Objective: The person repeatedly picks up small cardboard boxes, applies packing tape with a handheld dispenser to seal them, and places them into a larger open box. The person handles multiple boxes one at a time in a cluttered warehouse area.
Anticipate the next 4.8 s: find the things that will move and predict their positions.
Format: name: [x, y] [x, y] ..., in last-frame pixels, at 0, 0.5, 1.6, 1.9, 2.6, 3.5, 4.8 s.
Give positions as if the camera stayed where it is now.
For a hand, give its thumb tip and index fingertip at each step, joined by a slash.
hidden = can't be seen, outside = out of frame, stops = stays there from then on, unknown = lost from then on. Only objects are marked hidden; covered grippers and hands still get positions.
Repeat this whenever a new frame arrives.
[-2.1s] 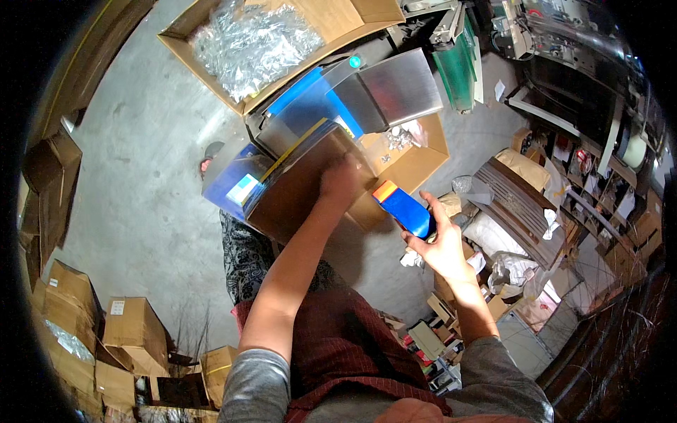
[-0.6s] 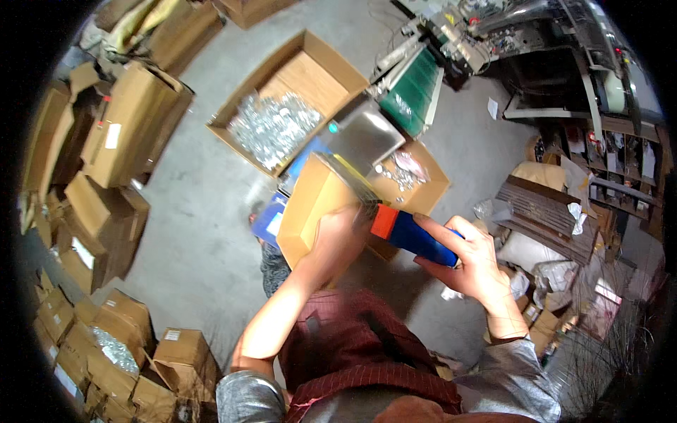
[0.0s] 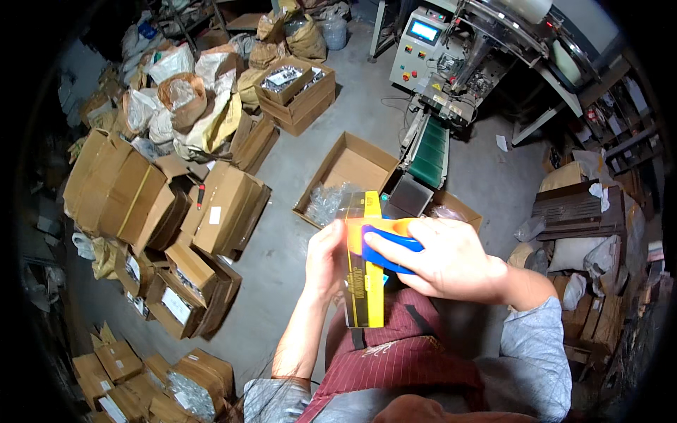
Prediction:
small yellow and black cardboard box: [364, 259] [302, 281] [339, 290] [383, 308] [357, 286] [382, 322] [375, 331]
blue and orange tape dispenser: [385, 243] [416, 305] [477, 269] [485, 286] [485, 234] [624, 286] [532, 309]
left hand: [337, 222]/[357, 221] [238, 231]/[268, 228] [272, 223]/[301, 223] [363, 206]/[397, 213] [400, 169]/[429, 158] [393, 283]/[406, 234] [377, 278]/[394, 241]
right hand: [403, 265]/[379, 240] [437, 333]/[413, 314] [500, 281]/[488, 270] [509, 294]/[493, 281] [506, 263]/[478, 192] [623, 327]/[649, 268] [535, 336]/[544, 305]

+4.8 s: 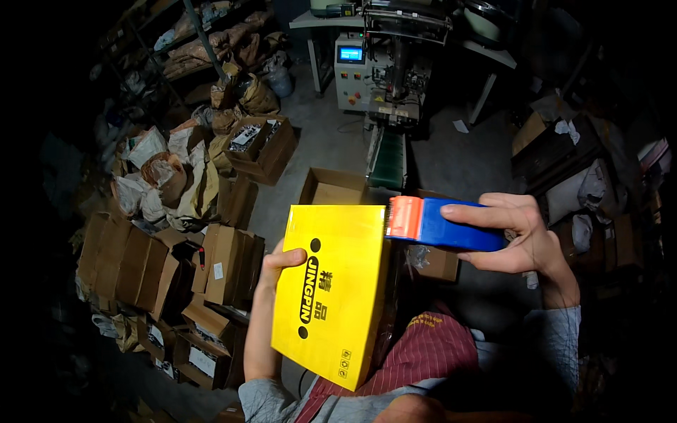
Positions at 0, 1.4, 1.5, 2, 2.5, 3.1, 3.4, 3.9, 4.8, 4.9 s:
small yellow and black cardboard box: [333, 294] [379, 271] [380, 273] [381, 273] [391, 254] [397, 211] [394, 187] [411, 212] [397, 232] [398, 230]
blue and orange tape dispenser: [446, 223] [420, 193] [427, 195] [432, 205] [434, 186] [469, 197] [478, 210] [475, 203] [504, 223] [502, 224]
left hand: [312, 245]/[328, 221] [382, 235]/[369, 192] [382, 239]/[373, 198] [390, 245]/[388, 208] [408, 229]/[401, 192] [409, 228]/[403, 182] [404, 197]/[411, 173] [429, 226]/[441, 169] [405, 227]/[402, 178] [403, 224]/[398, 175]
right hand: [475, 250]/[451, 212] [412, 189]/[413, 172] [418, 192]/[417, 178] [425, 199]/[425, 182] [419, 174]/[423, 169] [479, 226]/[475, 189] [480, 247]/[484, 210] [475, 231]/[479, 193] [510, 246]/[511, 210] [509, 247]/[513, 209]

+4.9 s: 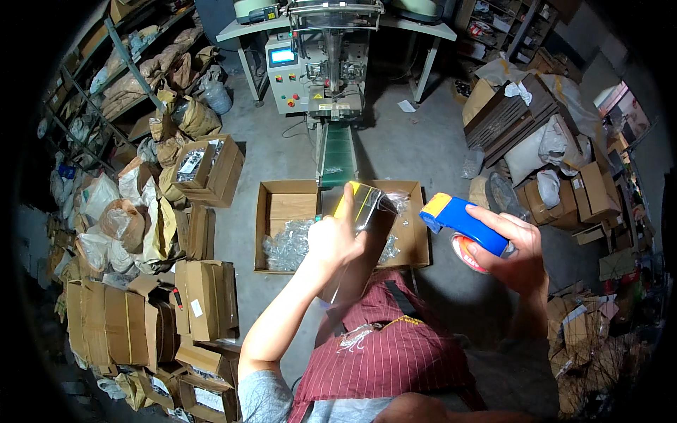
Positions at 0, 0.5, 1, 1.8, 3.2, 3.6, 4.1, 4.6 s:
small yellow and black cardboard box: [357, 241] [365, 248] [394, 258] [405, 272] [346, 259] stops
blue and orange tape dispenser: [465, 226] [464, 228] [456, 223] [458, 234] [403, 213] [386, 244] [382, 240] [378, 242]
left hand: [361, 233]/[346, 183] [351, 232]/[347, 185] [360, 232]/[359, 186] [369, 258]/[372, 192] [335, 250]/[342, 226] [340, 258]/[343, 237] [359, 245]/[363, 247] [367, 254]/[376, 253]
right hand: [477, 249]/[475, 208] [470, 246]/[473, 209] [461, 241]/[460, 213] [462, 254]/[451, 231] [409, 216]/[407, 197] [389, 247]/[388, 233] [383, 245]/[386, 230] [380, 243]/[385, 231]

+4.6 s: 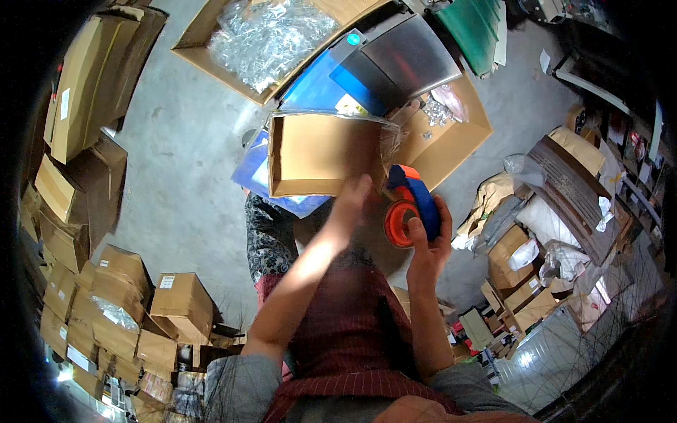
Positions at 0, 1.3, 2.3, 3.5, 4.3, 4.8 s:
small yellow and black cardboard box: [330, 155] [330, 155] [329, 153] [319, 166] [331, 163] [321, 128]
blue and orange tape dispenser: [410, 205] [400, 189] [385, 182] [376, 144] [418, 214] [427, 241]
left hand: [370, 178]/[378, 179] [395, 231]/[384, 181] [357, 123]/[364, 115] [370, 120]/[370, 113] [369, 116]/[369, 104] [277, 127]/[273, 124]
right hand: [415, 219]/[435, 199] [412, 200]/[429, 188] [380, 186]/[394, 171] [364, 149]/[381, 134] [409, 223]/[426, 206] [443, 254]/[441, 238]

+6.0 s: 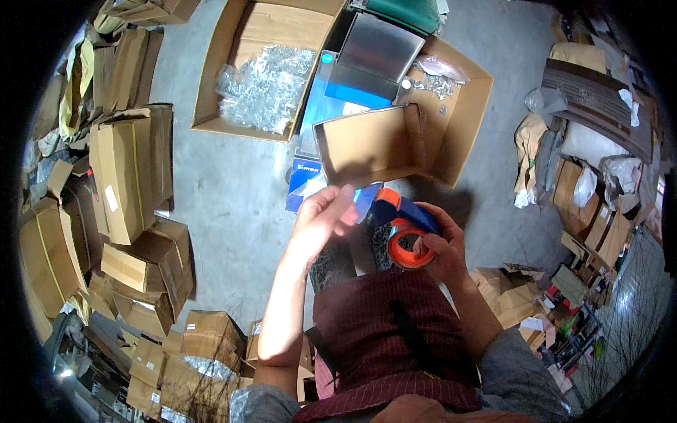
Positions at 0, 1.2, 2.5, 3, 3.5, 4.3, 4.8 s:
small yellow and black cardboard box: [370, 146] [370, 146] [365, 185] [365, 192] [353, 150] stops
blue and orange tape dispenser: [407, 224] [439, 222] [428, 219] [428, 218] [414, 174] [437, 163] [441, 162]
left hand: [347, 188]/[353, 209] [406, 181]/[398, 180] [400, 195]/[392, 192] [400, 194]/[398, 180] [374, 142]/[369, 144] [409, 146]/[403, 149] [409, 142]/[402, 146]
right hand: [426, 233]/[416, 209] [435, 253]/[456, 215] [424, 235]/[442, 213] [422, 231]/[441, 212] [408, 196]/[431, 164] [446, 189]/[446, 146] [452, 185]/[449, 143]

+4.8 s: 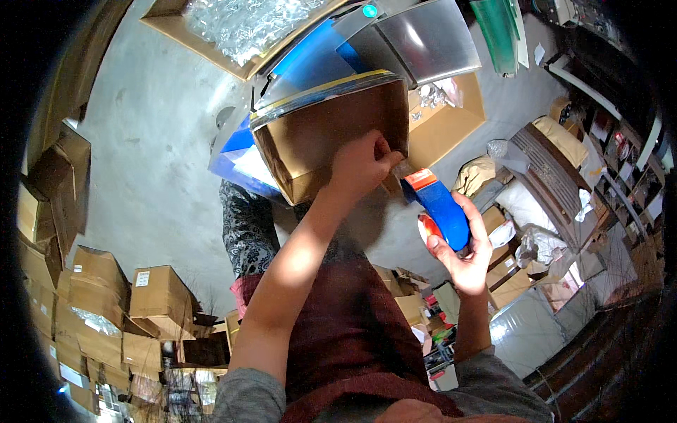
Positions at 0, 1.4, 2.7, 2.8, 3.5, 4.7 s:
small yellow and black cardboard box: [330, 135] [326, 135] [331, 134] [332, 134] [406, 270] outside
blue and orange tape dispenser: [436, 209] [441, 214] [443, 214] [443, 214] [501, 411] hidden
left hand: [397, 155]/[385, 152] [375, 143]/[370, 138] [380, 176]/[382, 150] [381, 176]/[383, 152] [481, 300]/[493, 261] unknown
right hand: [435, 237]/[456, 196] [435, 238]/[473, 200] [438, 228]/[477, 199] [438, 228]/[475, 200] [475, 409]/[520, 416] unknown

